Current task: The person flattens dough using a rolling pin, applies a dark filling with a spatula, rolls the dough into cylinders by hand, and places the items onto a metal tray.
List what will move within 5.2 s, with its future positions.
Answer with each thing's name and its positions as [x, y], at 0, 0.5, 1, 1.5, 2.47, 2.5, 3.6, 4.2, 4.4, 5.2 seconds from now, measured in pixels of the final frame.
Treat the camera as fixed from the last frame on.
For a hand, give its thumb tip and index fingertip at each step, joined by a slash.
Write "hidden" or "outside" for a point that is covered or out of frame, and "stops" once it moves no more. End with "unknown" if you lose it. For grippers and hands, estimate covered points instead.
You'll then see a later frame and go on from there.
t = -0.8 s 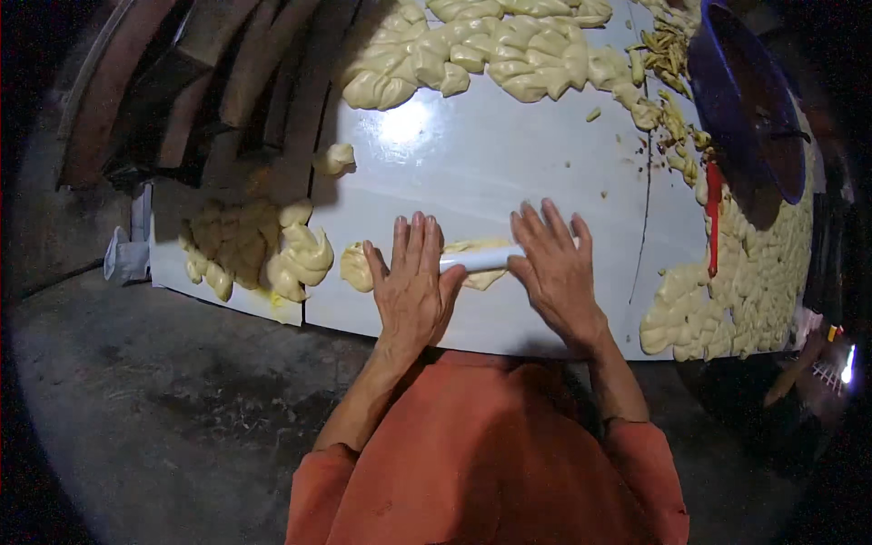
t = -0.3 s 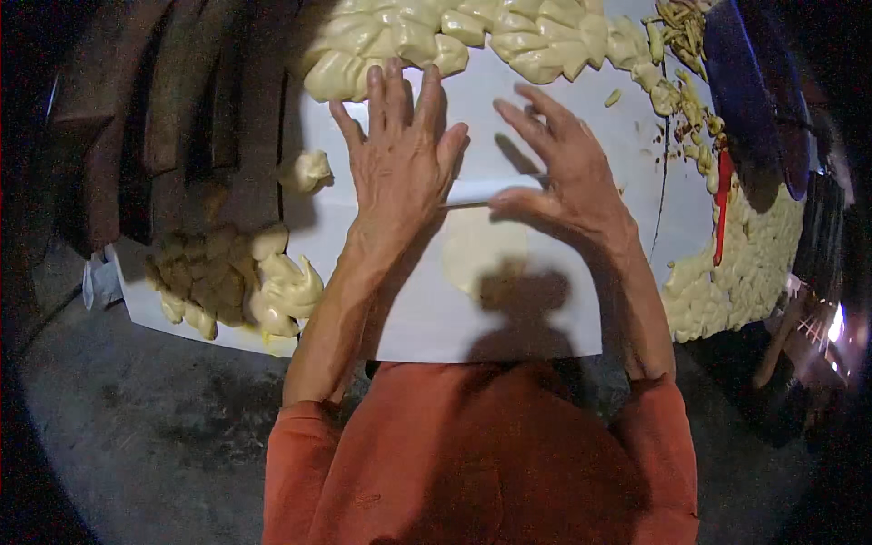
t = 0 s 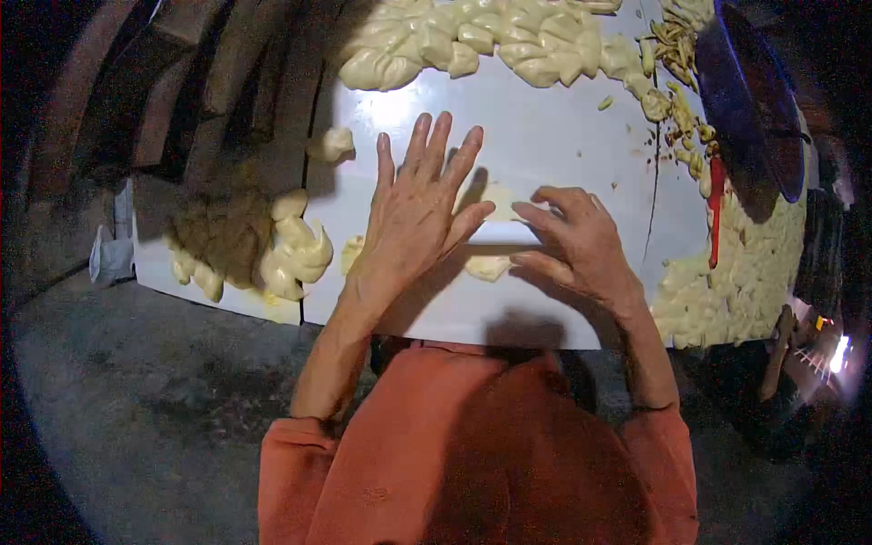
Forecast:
white rolling pin: [488, 234] [503, 318] [494, 233] [466, 165] [520, 126] [520, 126] [575, 115] [599, 225] [600, 183] [583, 291]
pale dough piece: [354, 255] [354, 255] [354, 255] [366, 258] [391, 266] [388, 265] [574, 246] [575, 238] stops
left hand: [484, 201]/[476, 133] [473, 305]/[455, 260] [448, 193]/[425, 150] [410, 120]/[398, 79] [379, 276]/[368, 249] [382, 273]/[378, 249] [566, 315]/[581, 261] [560, 211]/[546, 164] [561, 138]/[544, 97] [560, 296]/[555, 250]
right hand: [520, 254]/[519, 204] [518, 311]/[517, 278] [511, 193]/[525, 149] [530, 185]/[531, 150] [389, 248]/[384, 225] [391, 251]/[385, 230] [574, 149]/[583, 119] [597, 213]/[610, 176] [604, 146]/[621, 112] [581, 302]/[589, 268]

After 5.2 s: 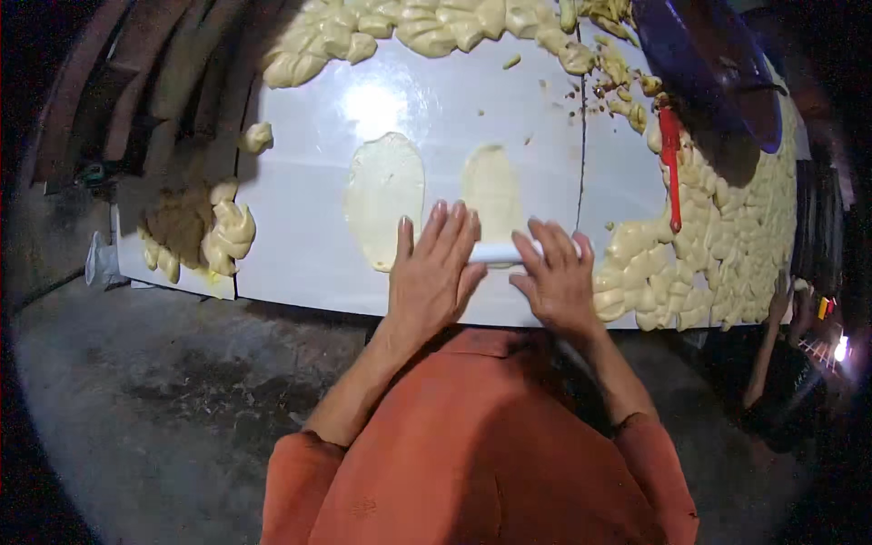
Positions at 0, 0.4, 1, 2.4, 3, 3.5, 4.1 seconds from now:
white rolling pin: [496, 253] [494, 220] [478, 125] [591, 101] stops
red spatula: [670, 163] [670, 163] [670, 163] [675, 157] [727, 161] [698, 77] [714, 82]
left hand: [483, 266]/[472, 216] [480, 232]/[459, 175] [470, 55]/[461, 14] [467, 291]/[437, 228] [360, 245]/[319, 208] [346, 252]/[310, 223] [348, 248]/[309, 224]
right hand: [515, 276]/[516, 235] [514, 237]/[520, 187] [501, 135]/[495, 98] [657, 178]/[679, 162] [726, 169]/[725, 164] [697, 79]/[699, 68] [715, 83]/[709, 85]

